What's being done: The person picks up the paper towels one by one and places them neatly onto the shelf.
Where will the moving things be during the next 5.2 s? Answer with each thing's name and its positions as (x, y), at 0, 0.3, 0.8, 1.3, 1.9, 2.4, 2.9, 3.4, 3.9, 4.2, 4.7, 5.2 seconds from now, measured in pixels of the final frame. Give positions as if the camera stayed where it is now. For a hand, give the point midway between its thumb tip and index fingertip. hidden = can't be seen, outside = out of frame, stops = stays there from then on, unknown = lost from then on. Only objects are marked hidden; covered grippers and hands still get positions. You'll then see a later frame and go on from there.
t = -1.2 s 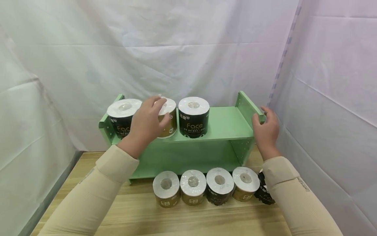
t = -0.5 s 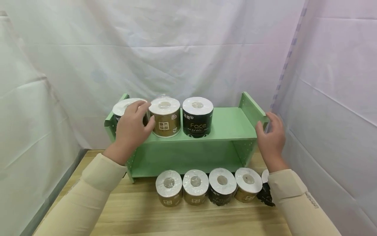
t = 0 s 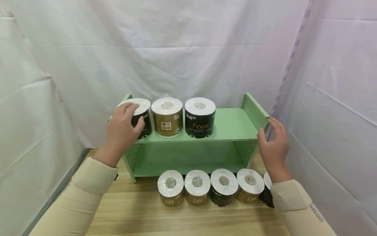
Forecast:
left hand: (138, 112) (131, 112) (118, 110) (109, 109) (108, 105) (110, 104) (113, 106) (114, 105) stops
right hand: (267, 124) (265, 127) (258, 132) (251, 137) (244, 141) (236, 143) (226, 148) (215, 153) (203, 159) (198, 161) (190, 164) (182, 167)

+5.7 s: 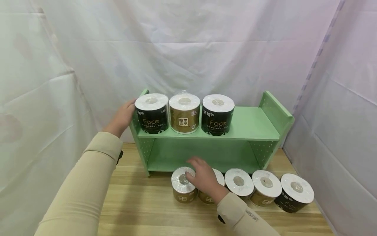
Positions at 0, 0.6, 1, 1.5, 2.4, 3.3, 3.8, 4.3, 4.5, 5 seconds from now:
right hand: (186, 169) (181, 174) (177, 178) (176, 180) (174, 181) (174, 181) (174, 181) (173, 180) (173, 179) (172, 177)

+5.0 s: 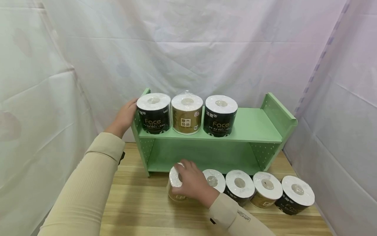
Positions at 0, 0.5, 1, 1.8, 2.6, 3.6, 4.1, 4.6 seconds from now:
gold-wrapped paper roll: (181, 183) (182, 181) (186, 177) (198, 174) (208, 171) (226, 161) (235, 156) (242, 150)
right hand: (173, 178) (176, 176) (181, 173) (194, 168) (204, 163) (226, 151) (235, 145) (243, 139)

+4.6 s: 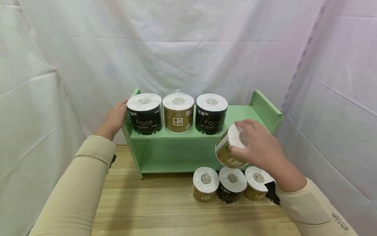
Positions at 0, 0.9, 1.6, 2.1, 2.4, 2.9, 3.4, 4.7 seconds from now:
gold-wrapped paper roll: (234, 146) (244, 137) (246, 130) (246, 125) (247, 122) (248, 119) (248, 116) (246, 115)
right hand: (235, 136) (244, 125) (244, 116) (244, 111) (245, 108) (243, 107) (244, 104) (241, 102)

